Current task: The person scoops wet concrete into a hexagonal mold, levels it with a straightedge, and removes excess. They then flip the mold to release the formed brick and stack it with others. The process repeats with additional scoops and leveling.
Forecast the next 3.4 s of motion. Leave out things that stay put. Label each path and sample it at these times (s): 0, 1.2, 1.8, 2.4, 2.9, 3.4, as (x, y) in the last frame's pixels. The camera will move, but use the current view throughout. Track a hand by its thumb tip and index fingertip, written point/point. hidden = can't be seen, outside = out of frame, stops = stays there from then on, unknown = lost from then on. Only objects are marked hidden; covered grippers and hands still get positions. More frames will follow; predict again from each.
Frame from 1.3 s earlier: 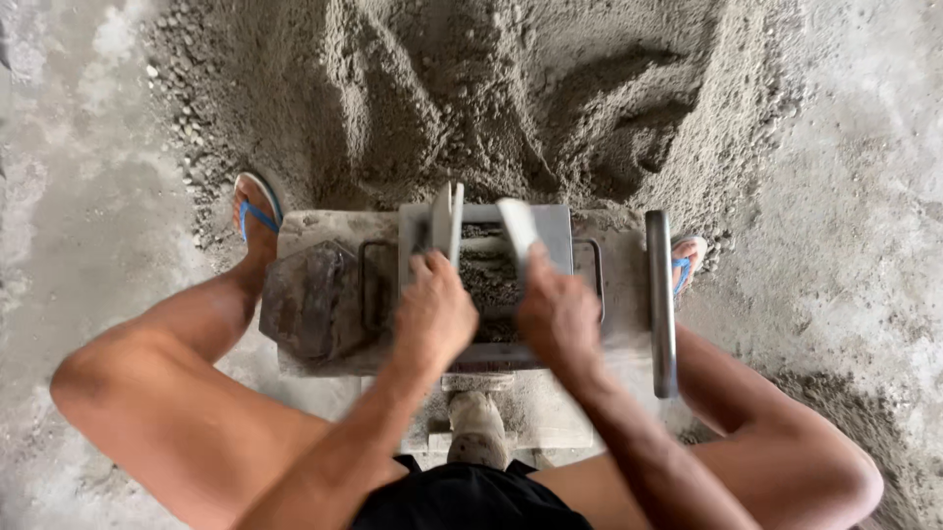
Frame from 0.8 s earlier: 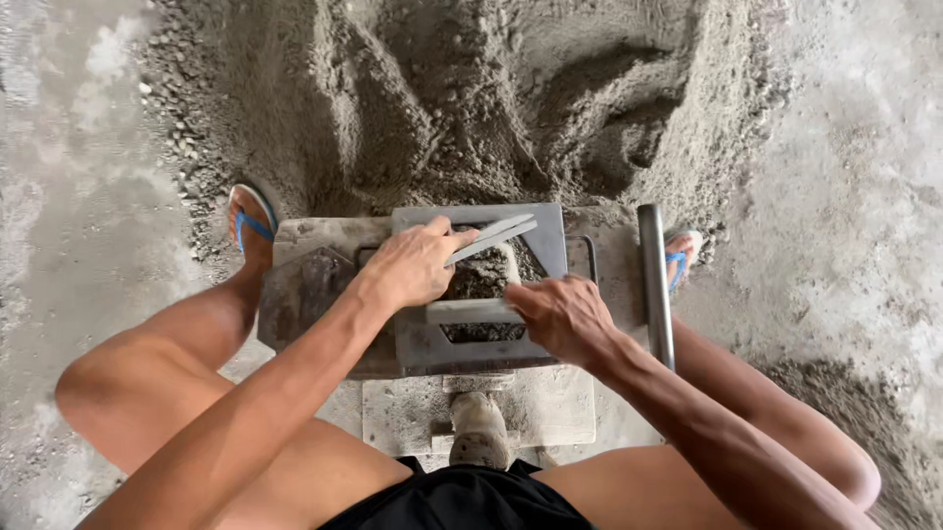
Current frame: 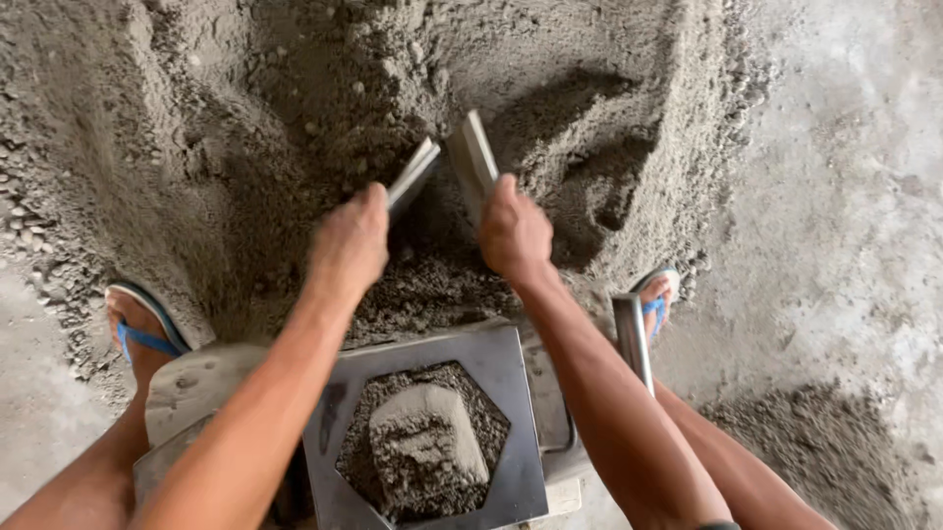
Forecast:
metal scoop blade: (410, 180) (375, 199) stops
metal scoop blade: (474, 159) (475, 186) stops
steel pipe: (634, 346) (634, 346) (634, 346) (634, 346) (622, 383) (649, 416)
left hand: (375, 234)/(377, 212) outside outside outside (502, 528)/(457, 455) (492, 488)/(464, 452)
right hand: (487, 213)/(501, 204) outside outside outside (613, 394)/(638, 374) (672, 434)/(659, 430)

